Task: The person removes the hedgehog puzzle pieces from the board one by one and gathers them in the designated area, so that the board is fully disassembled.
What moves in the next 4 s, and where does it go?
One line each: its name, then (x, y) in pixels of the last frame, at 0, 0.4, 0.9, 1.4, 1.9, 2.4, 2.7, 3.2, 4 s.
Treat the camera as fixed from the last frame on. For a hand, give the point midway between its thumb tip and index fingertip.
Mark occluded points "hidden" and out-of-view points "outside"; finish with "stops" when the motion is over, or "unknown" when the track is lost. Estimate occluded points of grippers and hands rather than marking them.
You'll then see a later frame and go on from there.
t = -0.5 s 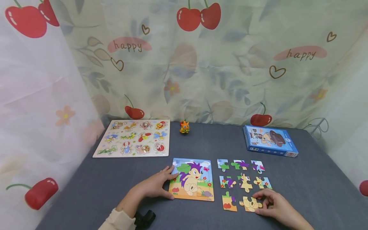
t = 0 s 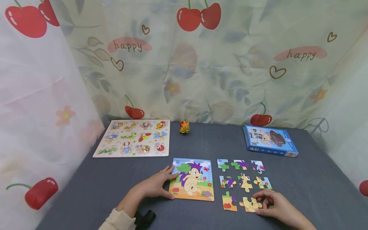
green and orange jigsaw corner piece with a purple stone: (205, 192) (205, 192) (205, 192) (205, 192) (205, 192) (204, 190) (204, 190) (206, 189) (231, 186)
right hand: (251, 199) (243, 190) (221, 178) (206, 178) (202, 183) (202, 185) (203, 182) (205, 178) (229, 178)

